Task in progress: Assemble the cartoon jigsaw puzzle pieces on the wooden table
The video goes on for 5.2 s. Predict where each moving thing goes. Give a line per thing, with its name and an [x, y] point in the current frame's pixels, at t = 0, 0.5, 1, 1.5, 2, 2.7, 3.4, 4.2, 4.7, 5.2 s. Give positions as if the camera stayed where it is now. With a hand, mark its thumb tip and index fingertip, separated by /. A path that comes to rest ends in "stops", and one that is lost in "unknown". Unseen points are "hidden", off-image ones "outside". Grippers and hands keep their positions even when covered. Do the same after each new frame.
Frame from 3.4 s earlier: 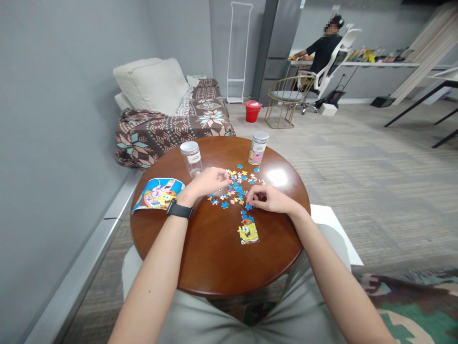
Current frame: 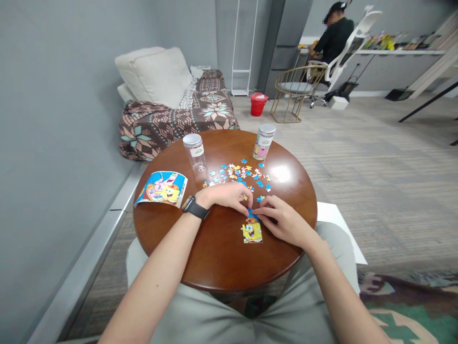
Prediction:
blue puzzle piece: hidden [260, 184] [260, 184] [258, 184] [253, 191] [252, 205] [248, 205] stops
left hand: [249, 217]/[249, 211] [249, 217]/[249, 211] [248, 213]/[245, 207] [245, 215]/[246, 209] [245, 216]/[247, 209] [246, 216]/[245, 209] [247, 216]/[243, 209] [246, 217]/[247, 215] [234, 182]/[228, 187] [233, 183]/[225, 187]
right hand: [261, 217]/[250, 216] [264, 214]/[258, 216] [270, 198]/[264, 193] [259, 186]/[257, 185] [255, 192]/[252, 191] [252, 203]/[252, 202] [255, 196]/[252, 198] [260, 191]/[255, 193] [264, 190]/[259, 191] [247, 224]/[244, 203]

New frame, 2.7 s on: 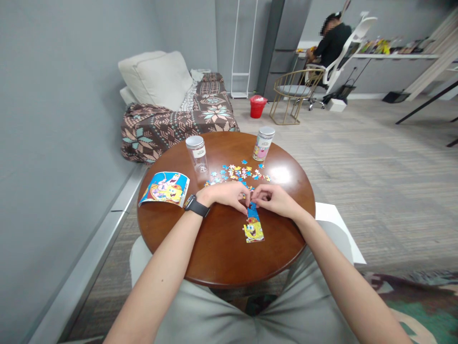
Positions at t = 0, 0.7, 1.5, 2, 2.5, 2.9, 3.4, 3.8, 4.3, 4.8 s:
left hand: [247, 215]/[246, 208] [248, 215]/[244, 208] [246, 216]/[247, 214] [235, 182]/[228, 187] [233, 183]/[226, 187] [240, 191]/[229, 188] [241, 194]/[228, 189] [233, 199]/[223, 186] [236, 192]/[227, 184] [237, 190]/[229, 185]
right hand: [252, 203]/[253, 202] [255, 196]/[252, 198] [260, 191]/[256, 193] [263, 190]/[259, 190] [247, 223]/[244, 203] [256, 191]/[255, 195] [260, 192]/[260, 191] [265, 185]/[263, 184] [273, 190]/[267, 181] [272, 189]/[266, 182]

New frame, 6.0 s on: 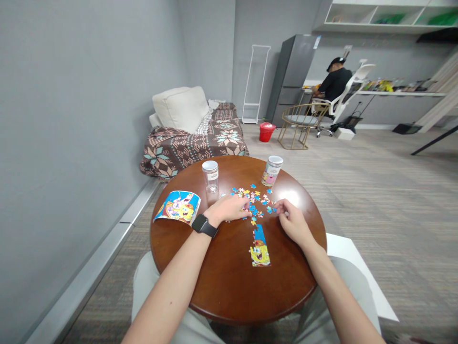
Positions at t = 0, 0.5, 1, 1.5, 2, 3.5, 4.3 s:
left hand: [251, 215]/[246, 210] [253, 219]/[248, 211] [241, 204]/[239, 204] [232, 199]/[231, 201] [227, 198]/[224, 205] [229, 198]/[225, 205] [220, 192]/[219, 194]

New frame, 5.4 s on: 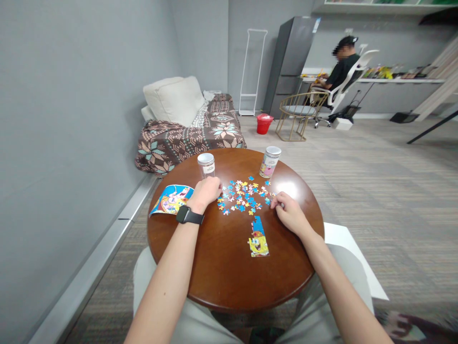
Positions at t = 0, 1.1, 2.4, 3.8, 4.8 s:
right hand: [279, 207]/[273, 210] [279, 207]/[273, 210] [282, 205]/[277, 199] [283, 204]/[279, 201] [282, 205]/[278, 202]

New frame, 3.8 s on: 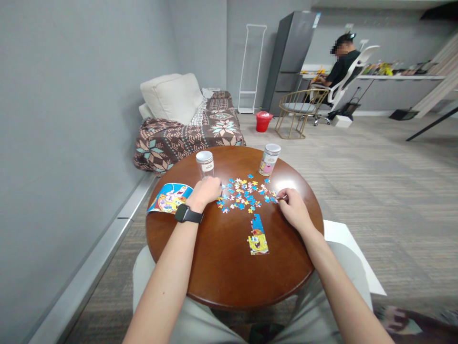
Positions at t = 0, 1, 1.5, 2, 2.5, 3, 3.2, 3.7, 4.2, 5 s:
left hand: [218, 186]/[218, 189] [223, 189]/[223, 187] [223, 190]/[223, 187] [224, 190]/[222, 187] [220, 186]/[220, 188] [216, 187]/[213, 190] [217, 192]/[213, 194] [221, 208]/[218, 200] [225, 208]/[219, 205] [234, 200]/[233, 199]
right hand: [282, 202]/[279, 199] [282, 202]/[278, 200] [282, 202]/[278, 200] [269, 192]/[266, 190] [267, 187]/[263, 185] stops

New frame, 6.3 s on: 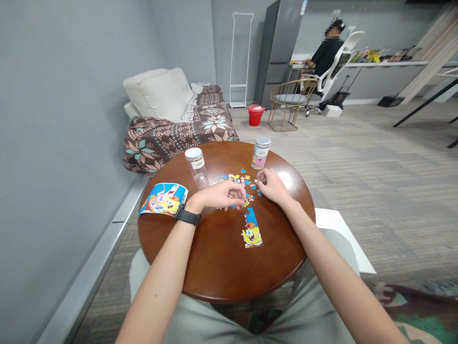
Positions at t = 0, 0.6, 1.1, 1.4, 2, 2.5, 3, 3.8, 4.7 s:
yellow and pink puzzle piece: [245, 199] [247, 201] [246, 207] [247, 211] [245, 219] [244, 224] stops
left hand: [246, 204]/[244, 204] [247, 208]/[246, 208] [247, 217]/[231, 217] [244, 240]/[228, 232] [245, 238]/[228, 232] [245, 238]/[229, 231] [244, 236]/[230, 231] [244, 237]/[230, 230] [247, 198]/[235, 204]
right hand: [259, 181]/[257, 179] [249, 204]/[251, 199] [247, 213]/[241, 206] [246, 210]/[243, 208] [246, 223]/[246, 221] [244, 225]/[244, 225] [244, 226]/[244, 226] [243, 226]/[247, 222] [245, 192]/[251, 203]

